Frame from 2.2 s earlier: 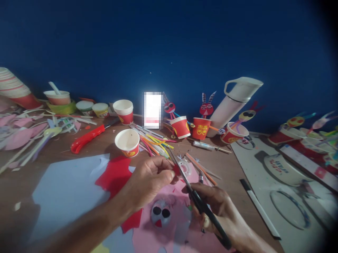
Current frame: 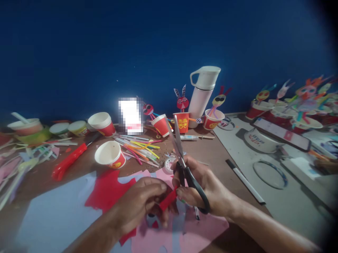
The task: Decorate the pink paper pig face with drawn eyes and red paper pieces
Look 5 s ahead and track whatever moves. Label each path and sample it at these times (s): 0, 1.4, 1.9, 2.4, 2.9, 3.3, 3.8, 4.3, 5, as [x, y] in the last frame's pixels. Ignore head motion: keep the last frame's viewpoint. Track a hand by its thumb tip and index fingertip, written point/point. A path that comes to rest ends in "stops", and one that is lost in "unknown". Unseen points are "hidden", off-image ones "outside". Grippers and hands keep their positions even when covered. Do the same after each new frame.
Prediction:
black-handled scissors: [183, 166] [190, 163] [179, 168] [179, 166] [180, 165] [179, 169] [170, 180] [171, 183] [172, 187]
small red paper piece: [168, 200] [169, 191] [165, 179] [168, 178] [170, 180] [168, 180] [142, 163] [145, 164] [145, 165]
left hand: [168, 186]/[174, 202] [172, 190]/[169, 196] [165, 179]/[162, 189] [167, 178]/[169, 183] [172, 183]/[171, 186] [172, 186]/[168, 190] [145, 166]/[142, 172] [148, 167]/[147, 172] [148, 169]/[147, 173]
right hand: [179, 196]/[174, 171] [178, 194]/[179, 167] [168, 191]/[172, 170] [175, 188]/[172, 167] [174, 191]/[172, 168] [176, 190]/[170, 169] [168, 201]/[163, 180] unknown

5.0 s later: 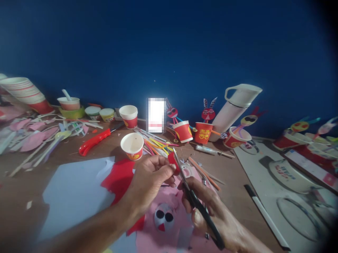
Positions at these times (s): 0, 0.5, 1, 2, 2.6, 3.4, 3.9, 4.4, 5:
black-handled scissors: [190, 193] [190, 192] [190, 193] [192, 195] [192, 193] [198, 194] [196, 194] [195, 195] [205, 179]
left hand: [177, 167]/[174, 171] [174, 168]/[172, 172] [174, 167]/[174, 172] [176, 167]/[170, 174] [178, 167]/[175, 173] [171, 160]/[168, 166] [172, 160]/[171, 168] [174, 162]/[172, 170] [174, 162]/[169, 167]
right hand: [191, 213]/[182, 184] [190, 214]/[181, 187] [188, 215]/[182, 196] [190, 215]/[180, 202] [188, 212]/[180, 202] [194, 214]/[181, 203] [189, 213]/[179, 198] [192, 214]/[179, 200] [204, 188]/[188, 183]

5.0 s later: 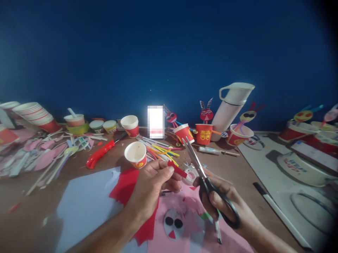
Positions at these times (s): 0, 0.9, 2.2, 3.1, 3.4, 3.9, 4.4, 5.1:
black-handled scissors: [206, 182] [237, 182] stops
small red paper piece: [178, 170] [188, 180] [186, 213] [186, 210] [180, 209] stops
left hand: [176, 167]/[172, 173] [187, 177]/[185, 181] [184, 207]/[179, 212] [188, 212]/[183, 211] [184, 205]/[179, 210] [180, 208]/[177, 210] stops
right hand: [208, 191]/[193, 186] [252, 193]/[243, 185] unknown

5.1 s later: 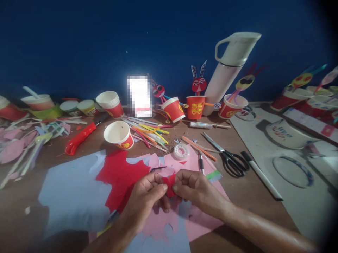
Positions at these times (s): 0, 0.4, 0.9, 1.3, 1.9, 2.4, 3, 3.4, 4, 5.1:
small red paper piece: [167, 186] [167, 185] [168, 184] [168, 183] [169, 181] [167, 182] [172, 181] [170, 179] [167, 179] [167, 183]
left hand: [167, 184]/[164, 186] [168, 181]/[165, 184] [168, 184]/[166, 185] [168, 183]/[164, 185] [171, 184]/[167, 185] [170, 182]/[164, 185] [179, 189]/[175, 185] [179, 187]/[175, 183] [171, 182]/[169, 189] [166, 183]/[166, 192]
right hand: [171, 188]/[177, 190] [171, 185]/[178, 189] [171, 184]/[178, 189] [171, 184]/[178, 188] [173, 185]/[180, 189] [178, 184]/[180, 188] [179, 187]/[180, 190] [174, 188]/[173, 186] [172, 185]/[175, 184] [175, 179]/[181, 185]

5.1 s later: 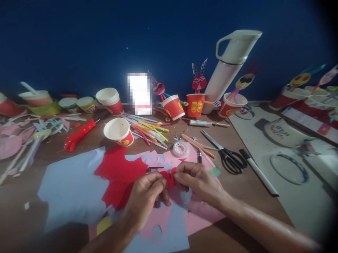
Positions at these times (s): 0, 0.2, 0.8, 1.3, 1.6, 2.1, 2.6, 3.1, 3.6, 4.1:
small red paper piece: [166, 179] [167, 181] [178, 194] [182, 198] [187, 199] stops
small red paper piece: [173, 176] [173, 178] [192, 190] [202, 192] [195, 193] [197, 195] stops
left hand: [165, 179]/[165, 187] [165, 180]/[165, 187] [177, 189]/[178, 203] [183, 194]/[180, 207] [189, 196]/[183, 209] [182, 204]/[184, 204] [190, 222]/[193, 209] [189, 221]/[192, 207] [178, 214]/[189, 207] [184, 217]/[192, 210]
right hand: [174, 174]/[180, 180] [175, 176]/[179, 183] [197, 191]/[194, 194] [207, 192]/[206, 196] [202, 195]/[200, 198] [212, 205]/[203, 204] [207, 208]/[201, 206] [203, 200]/[203, 204] [206, 201]/[201, 199] [201, 205]/[203, 203]

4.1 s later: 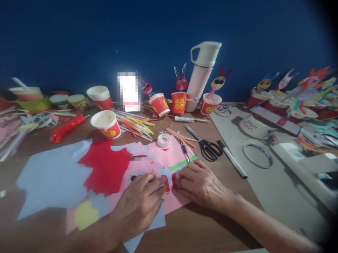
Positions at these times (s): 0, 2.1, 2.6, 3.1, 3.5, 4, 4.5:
small white glue tube: [184, 119] [184, 119] [184, 119] [183, 119] [184, 119] [176, 123] [178, 124]
right hand: [177, 186]/[180, 185] [200, 120]/[196, 123] [202, 120]/[200, 123] [189, 120]/[188, 119] [190, 121]/[189, 118] [188, 122]/[187, 118] [226, 147]/[230, 151]

